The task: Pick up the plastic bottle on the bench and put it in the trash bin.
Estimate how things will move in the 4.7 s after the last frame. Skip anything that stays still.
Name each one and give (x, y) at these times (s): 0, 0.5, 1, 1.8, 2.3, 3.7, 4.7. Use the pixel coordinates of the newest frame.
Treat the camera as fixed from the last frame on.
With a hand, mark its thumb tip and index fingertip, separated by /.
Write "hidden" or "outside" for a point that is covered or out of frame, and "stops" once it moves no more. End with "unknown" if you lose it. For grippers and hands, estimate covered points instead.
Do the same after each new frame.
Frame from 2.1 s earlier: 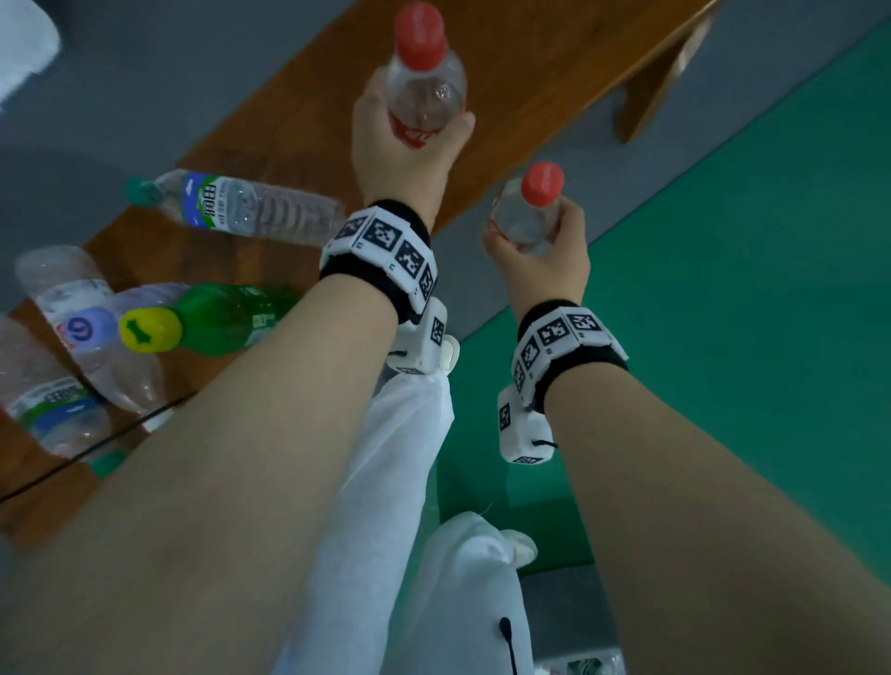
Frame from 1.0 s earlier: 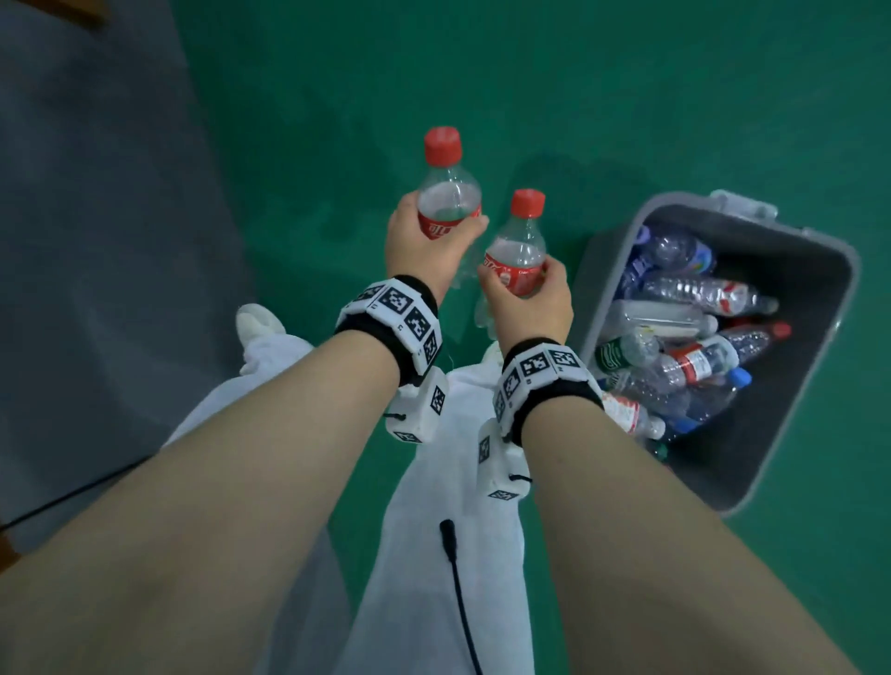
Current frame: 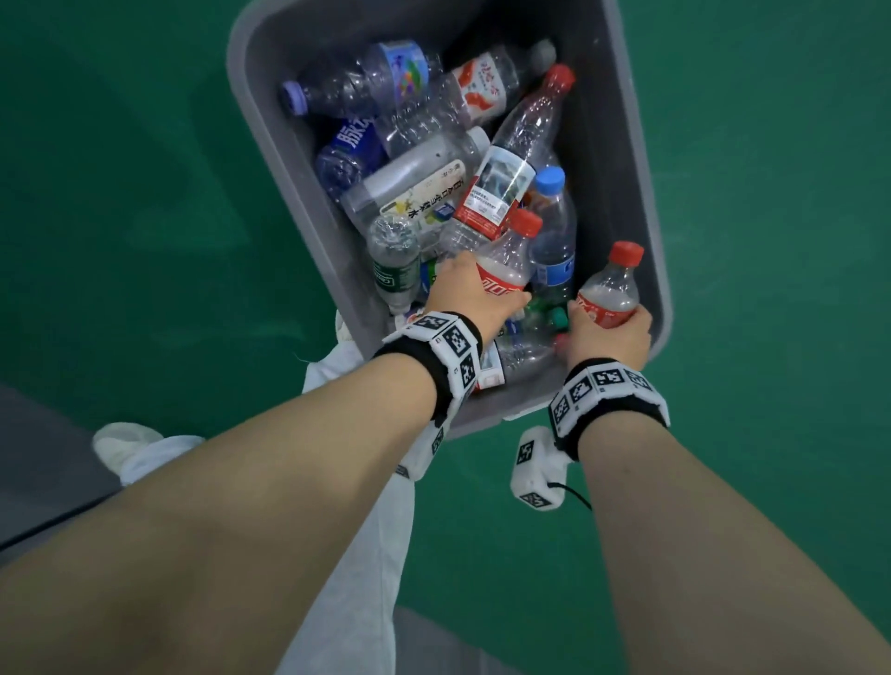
small cola bottle with red cap: (501, 267) (527, 278) (478, 264) stops
small cola bottle with red cap: (607, 296) (590, 279) stops
left hand: (531, 294)/(492, 273) (550, 298)/(495, 247) (454, 278)/(455, 266) outside outside outside outside
right hand: (568, 299)/(619, 305) (569, 296)/(626, 284) (500, 298)/(534, 275) outside unknown

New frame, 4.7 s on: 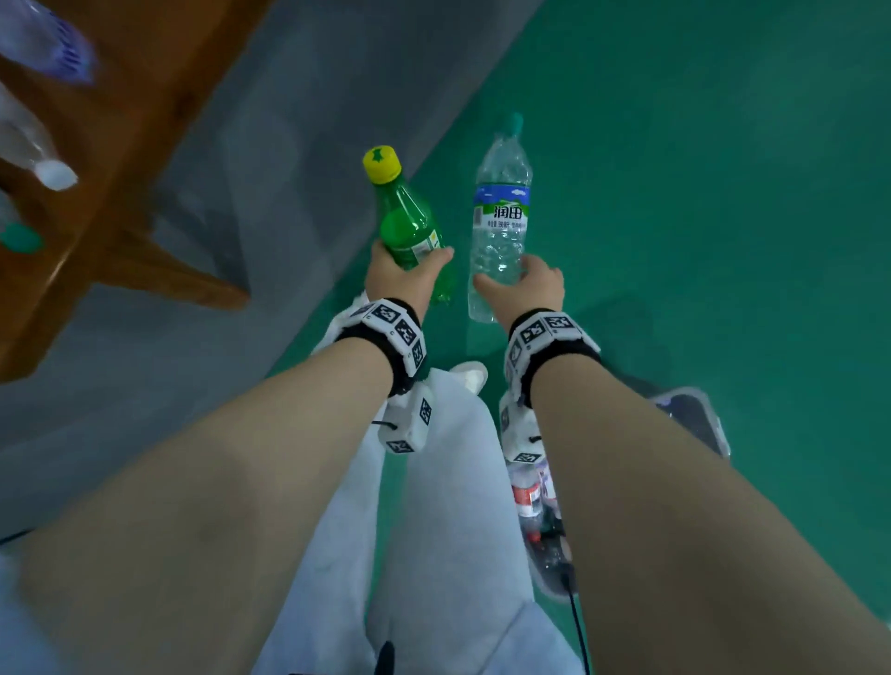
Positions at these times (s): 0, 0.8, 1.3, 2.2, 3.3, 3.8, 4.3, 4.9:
green soda bottle with yellow cap: (409, 230) (451, 411) (565, 508) (655, 478) (643, 486) stops
clear water bottle with green cap: (500, 223) (520, 472) (607, 574) (626, 558) stops
clear bottle with white cap and red-white label: (20, 135) (20, 135) (20, 135) (20, 135) (20, 135) (20, 135) (20, 135) outside
small purple-tinted bottle: (45, 42) (45, 42) (45, 42) (45, 42) (45, 42) (45, 42) (45, 42) (5, 7)
left hand: (452, 250)/(418, 240) (472, 457)/(454, 432) (584, 558)/(564, 524) (645, 506)/(639, 474) (456, 412)/(469, 408) (156, 320)/(162, 308) (16, 177)/outside (13, 84)/outside
right hand: (480, 277)/(515, 266) (474, 486)/(510, 489) (562, 575)/(582, 585) (591, 554)/(603, 570) (505, 463)/(514, 446) (317, 303)/(327, 276) (59, 153)/(98, 91) (13, 74)/(38, 6)

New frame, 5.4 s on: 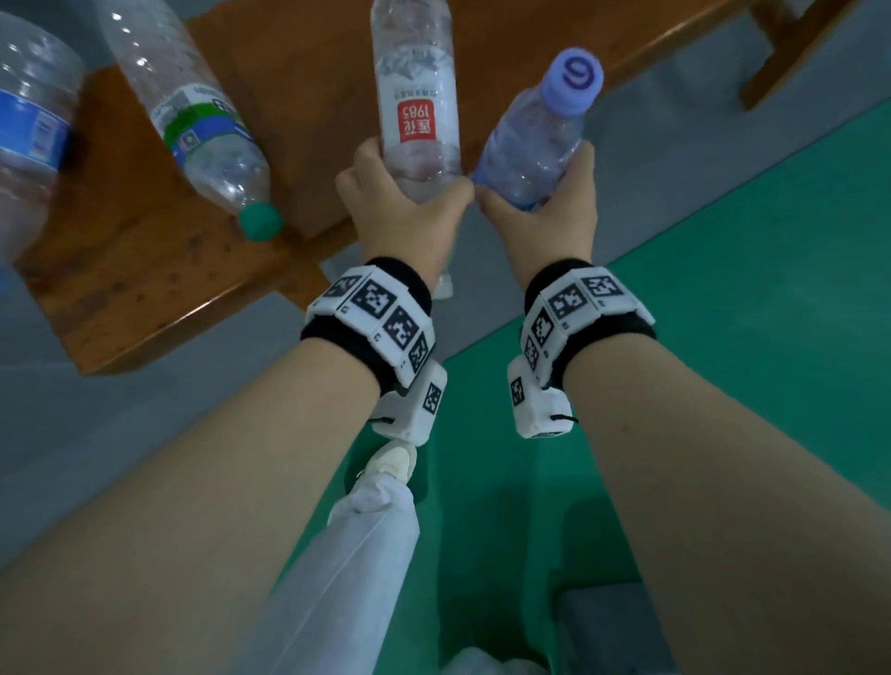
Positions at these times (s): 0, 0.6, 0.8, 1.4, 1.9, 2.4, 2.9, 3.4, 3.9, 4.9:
clear bottle with white cap and red-white label: (416, 111) (731, 500) (776, 630) outside outside stops
small purple-tinted bottle: (536, 139) (735, 583) outside outside outside stops
clear water bottle with green cap: (191, 109) (191, 109) (191, 109) (191, 109) (191, 109) (191, 109) (191, 109) (191, 109) (191, 109) (300, 139)
clear bottle with blue cap and blue label: (28, 136) (28, 136) (28, 136) (28, 136) (28, 136) (28, 136) (28, 136) (28, 136) (28, 136) (153, 126)
left hand: (473, 192)/(399, 148) (693, 565)/(681, 484) outside/(730, 596) outside outside outside outside (497, 505)/(497, 507) (165, 289)/(194, 293) (195, 193)/(123, 172)
right hand: (480, 195)/(536, 159) (690, 587)/(723, 587) outside outside outside outside outside (573, 533)/(563, 508) (292, 287)/(318, 264) (273, 198)/(356, 154)

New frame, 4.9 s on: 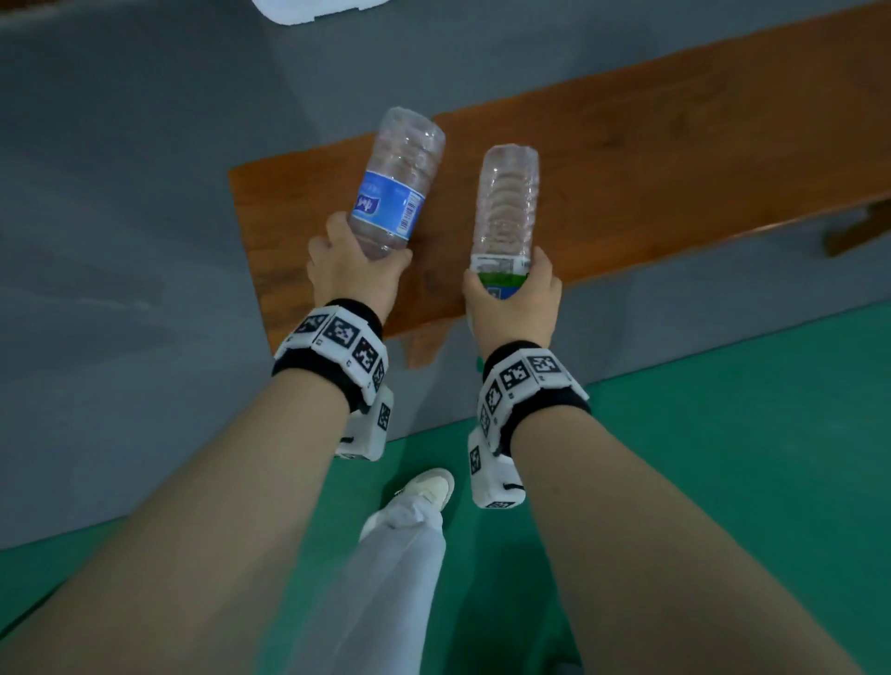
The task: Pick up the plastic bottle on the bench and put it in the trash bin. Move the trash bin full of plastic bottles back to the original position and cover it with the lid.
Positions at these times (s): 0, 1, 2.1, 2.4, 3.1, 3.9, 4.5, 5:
clear water bottle with green cap: (504, 230) outside outside outside outside stops
clear bottle with blue cap and blue label: (393, 192) outside outside outside outside stops
left hand: (418, 253)/(362, 221) outside outside outside outside outside outside outside
right hand: (477, 271)/(540, 249) outside outside outside outside outside outside outside

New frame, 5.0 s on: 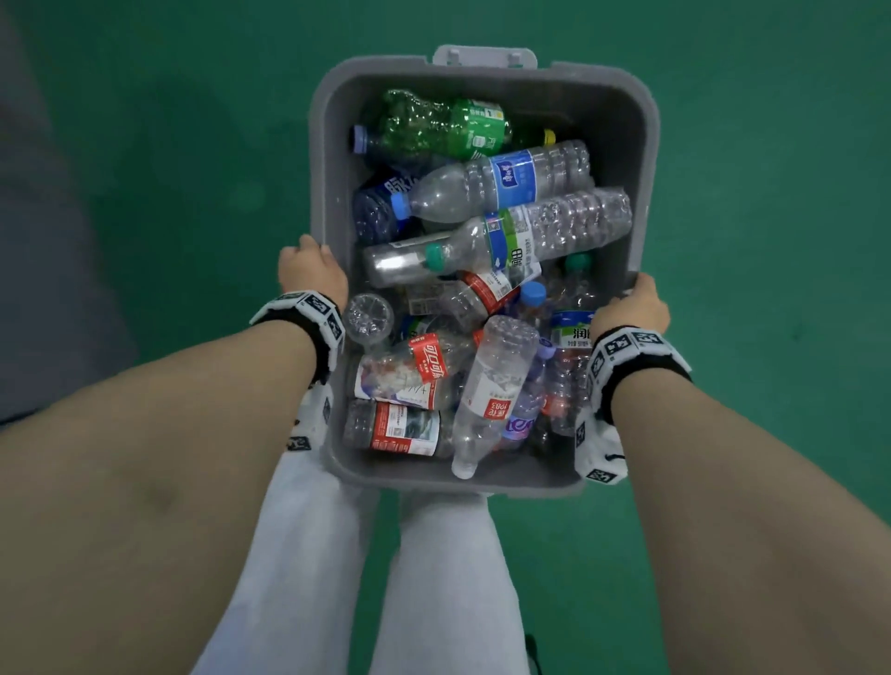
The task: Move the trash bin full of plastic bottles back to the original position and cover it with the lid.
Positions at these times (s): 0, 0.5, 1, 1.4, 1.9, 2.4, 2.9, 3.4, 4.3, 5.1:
gray plastic trash bin: (477, 273) (314, 531) outside outside outside outside outside outside outside outside
left hand: (316, 242)/(310, 257) outside outside outside outside outside outside outside outside outside
right hand: (623, 311)/(625, 284) (638, 457)/(617, 362) outside outside outside outside outside outside outside outside

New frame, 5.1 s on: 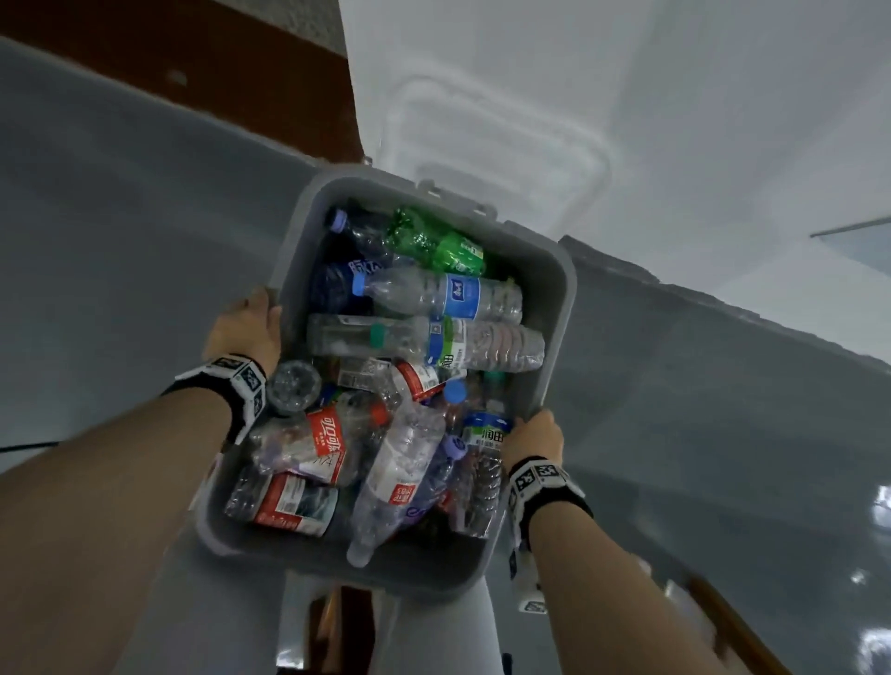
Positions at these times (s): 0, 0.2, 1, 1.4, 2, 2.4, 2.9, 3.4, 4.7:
white plastic bin lid: (487, 153) (487, 153) (487, 153) (487, 153) (487, 153) (467, 189) (463, 271) (431, 314) (437, 378)
left hand: (274, 309)/(258, 303) (290, 317)/(276, 310) (322, 336)/(309, 319) (335, 335)/(332, 340) (414, 222)/(417, 238) (404, 222)/(404, 246) (430, 284)/(429, 288) (396, 376)/(394, 356) (352, 485)/(386, 430)
right hand: (522, 425)/(529, 427) (491, 412)/(500, 416) (479, 416)/(488, 420) (470, 332)/(483, 324) (497, 164)/(513, 109) (500, 162)/(509, 148) (461, 298)/(458, 277) (406, 435)/(410, 408) (360, 521)/(356, 506)

